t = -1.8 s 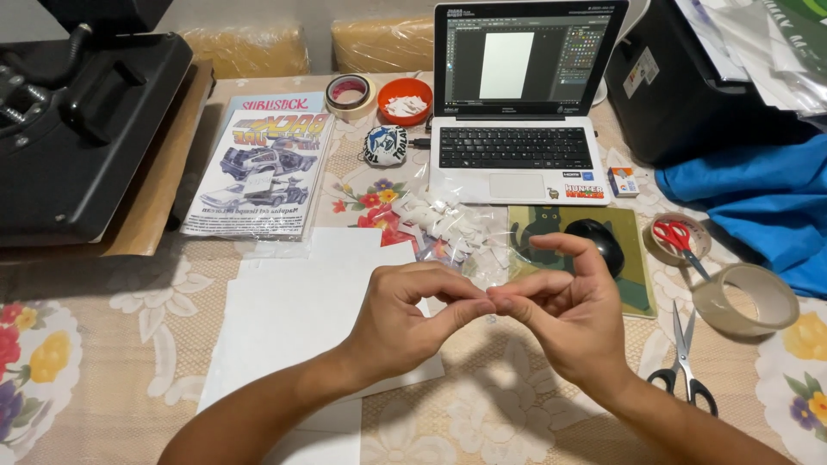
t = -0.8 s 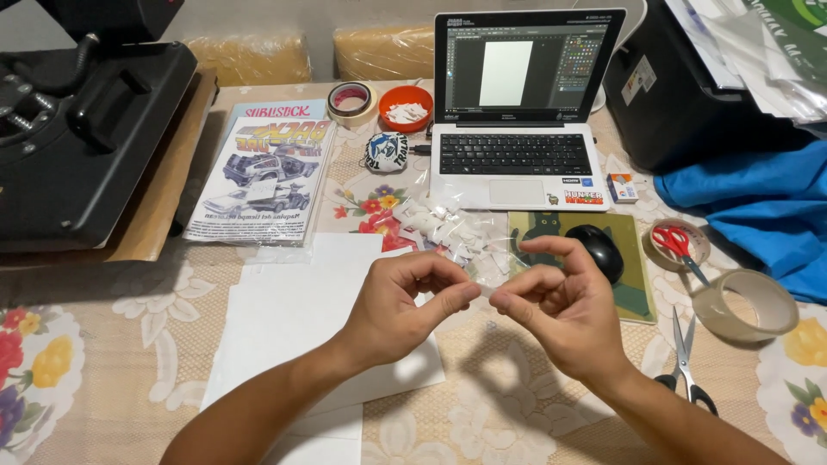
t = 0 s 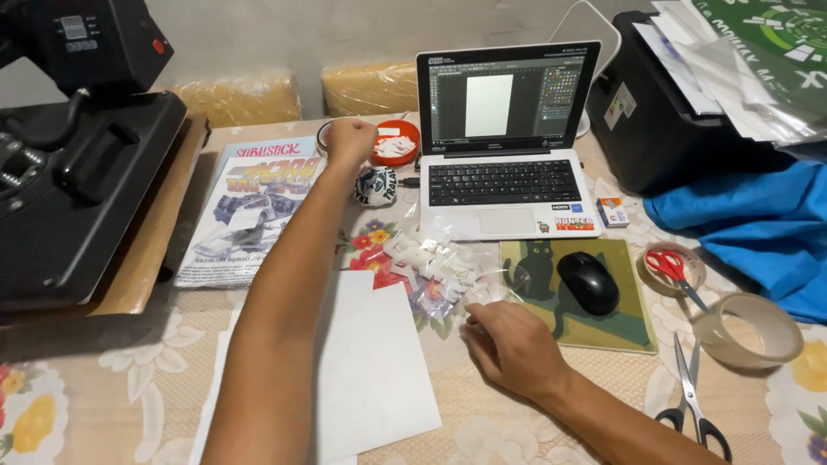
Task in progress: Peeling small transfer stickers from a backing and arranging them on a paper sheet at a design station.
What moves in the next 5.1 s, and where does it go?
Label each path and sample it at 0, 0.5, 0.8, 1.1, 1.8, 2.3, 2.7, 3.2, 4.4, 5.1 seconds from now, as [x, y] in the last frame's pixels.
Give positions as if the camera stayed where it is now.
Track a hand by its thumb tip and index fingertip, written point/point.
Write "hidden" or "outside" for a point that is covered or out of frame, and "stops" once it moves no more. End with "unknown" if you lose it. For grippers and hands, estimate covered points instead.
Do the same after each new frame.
white paper sheet: [351, 366] [351, 366] [351, 366] [351, 366] [351, 366] [351, 366] [331, 374] [349, 361] [318, 300] [294, 290]
left hand: [363, 138]/[368, 144] [374, 115]/[381, 132] [390, 206]/[385, 208] [346, 355]/[348, 293] [361, 358]/[356, 297] [360, 363]/[353, 299] [359, 362]/[353, 298] [285, 320]/[269, 263] [395, 337]/[393, 297] [403, 338]/[376, 304]
right hand: [464, 334]/[467, 317] [468, 329]/[469, 309] [468, 329]/[467, 312] [457, 338]/[454, 322] [403, 326]/[411, 292] [391, 320]/[391, 275] [372, 332]/[365, 283] [411, 292]/[409, 288] [422, 325]/[414, 306] [413, 322]/[407, 310]

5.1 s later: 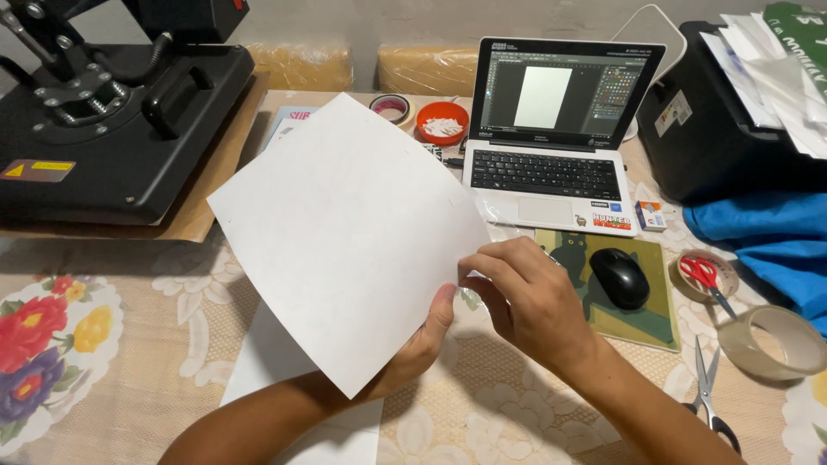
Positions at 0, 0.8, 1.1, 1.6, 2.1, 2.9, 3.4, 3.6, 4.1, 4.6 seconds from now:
white paper sheet: [351, 239] [352, 248] [353, 242] [361, 243] [386, 251] [385, 249] [403, 256] [407, 266] [338, 234] [337, 304]
small translucent sticker: [463, 289] [463, 293] [466, 296] [468, 302] [470, 309] [465, 306] [468, 302] [470, 302] [501, 298] [499, 350]
left hand: [454, 293]/[430, 260] [456, 298]/[437, 277] [456, 298]/[443, 274] [471, 286]/[463, 290] [451, 302]/[459, 291] [433, 283]/[439, 287] [434, 283]/[440, 292] [434, 286]/[441, 293] [364, 284]/[374, 302] [465, 422]/[463, 426]
right hand: [469, 277]/[466, 264] [472, 274]/[465, 273] [475, 278]/[473, 285] [482, 276]/[485, 285] [484, 295]/[487, 301] [469, 313]/[478, 315] [486, 317]/[475, 312] [486, 317]/[476, 310] [504, 313]/[504, 326] [510, 343]/[517, 367]

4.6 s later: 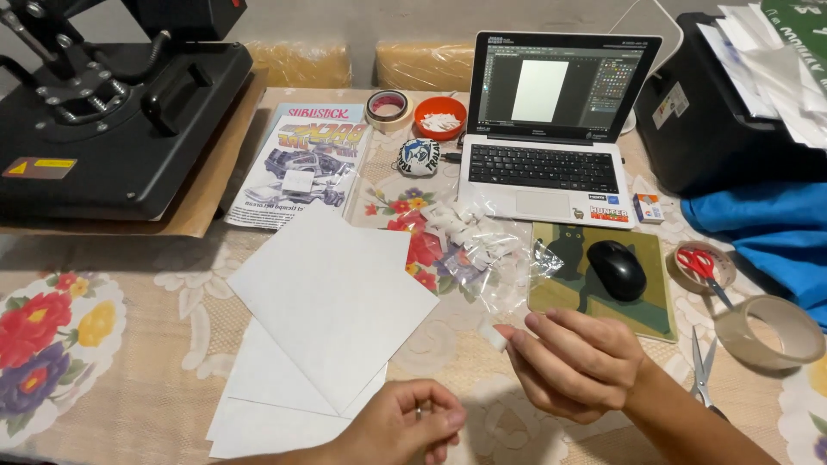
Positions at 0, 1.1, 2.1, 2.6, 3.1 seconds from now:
small translucent sticker: [492, 336] [479, 341] [483, 347] [479, 342] [480, 350]
left hand: [461, 409]/[459, 414] [472, 338]/[468, 341] [481, 352]/[473, 357] [476, 351]/[468, 356] [481, 361]/[467, 371]
right hand: [503, 329]/[509, 352] [508, 386]/[526, 366] [495, 343]/[497, 353] [492, 346]/[491, 353] [484, 351]/[495, 355]

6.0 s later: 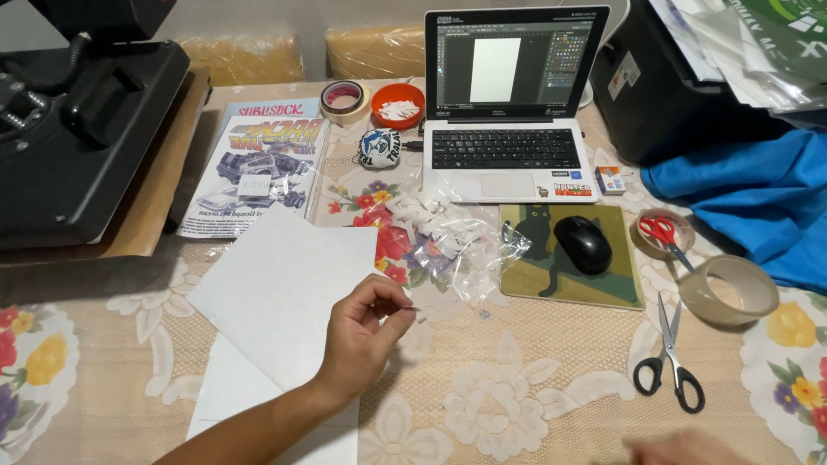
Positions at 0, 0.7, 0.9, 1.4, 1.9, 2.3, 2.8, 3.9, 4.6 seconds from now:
small white sticker with backing: hidden hidden hidden hidden hidden hidden [427, 234] [460, 261] [463, 262]
left hand: [413, 310]/[408, 305] [431, 237]/[425, 234] [427, 234]/[421, 231] [422, 233]/[422, 233] [420, 234]/[423, 234] [420, 232]/[421, 234] [432, 241]/[429, 230] [452, 258]/[448, 247] [460, 266]/[458, 250]
right hand: [637, 426]/[615, 413] [486, 275]/[477, 262] [476, 274]/[467, 266] [460, 270]/[462, 251] [454, 266]/[451, 241] [473, 260]/[462, 249] [486, 241]/[485, 232] [473, 259]/[467, 251] [467, 261]/[467, 251]

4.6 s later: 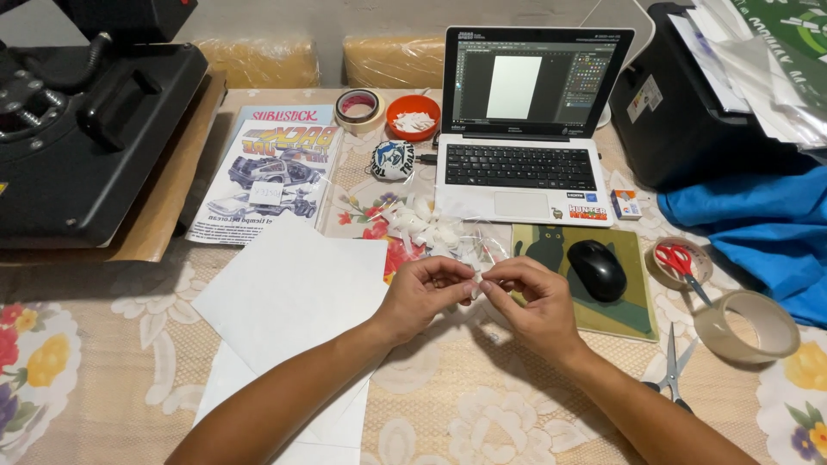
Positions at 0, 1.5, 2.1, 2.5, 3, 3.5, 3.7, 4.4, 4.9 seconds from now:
right hand: [482, 284]/[482, 275] [480, 284]/[487, 275] [477, 284]/[488, 273] [476, 284]/[489, 271] [474, 286]/[490, 271] [479, 288]/[496, 270] [478, 288]/[495, 266] [488, 287]/[505, 262] [497, 275]/[505, 262]

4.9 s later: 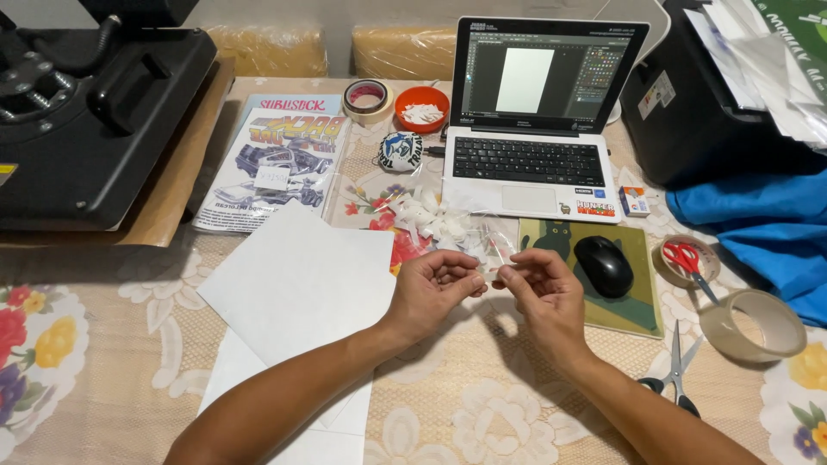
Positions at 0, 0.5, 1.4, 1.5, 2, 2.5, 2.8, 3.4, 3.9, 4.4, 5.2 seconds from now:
white paper sheet: [301, 291] [301, 291] [301, 291] [301, 291] [301, 291] [301, 291] [301, 291] [301, 291] [301, 291] [301, 291] [311, 305]
small white sticker with backing: [490, 275] [485, 278] [490, 277] [490, 275] [489, 267] [485, 278] [482, 275] [412, 107] hidden hidden hidden
left hand: [482, 281]/[476, 261] [482, 284]/[478, 262] [486, 282]/[486, 278] [484, 279]/[487, 277] [473, 268]/[472, 269] [481, 277]/[481, 278] [471, 273]/[475, 276] [418, 109]/[415, 105] [403, 94]/[410, 104] [313, 307]/[306, 277] [250, 286]/[199, 269]
right hand: [504, 269]/[513, 255] [482, 286]/[504, 256] [499, 272]/[515, 250] [499, 272]/[513, 250] [504, 267]/[512, 242] [490, 282]/[501, 249] [495, 278]/[504, 249] [488, 291]/[488, 284] [487, 294]/[488, 291] [479, 300]/[478, 296] [388, 301]/[391, 261]

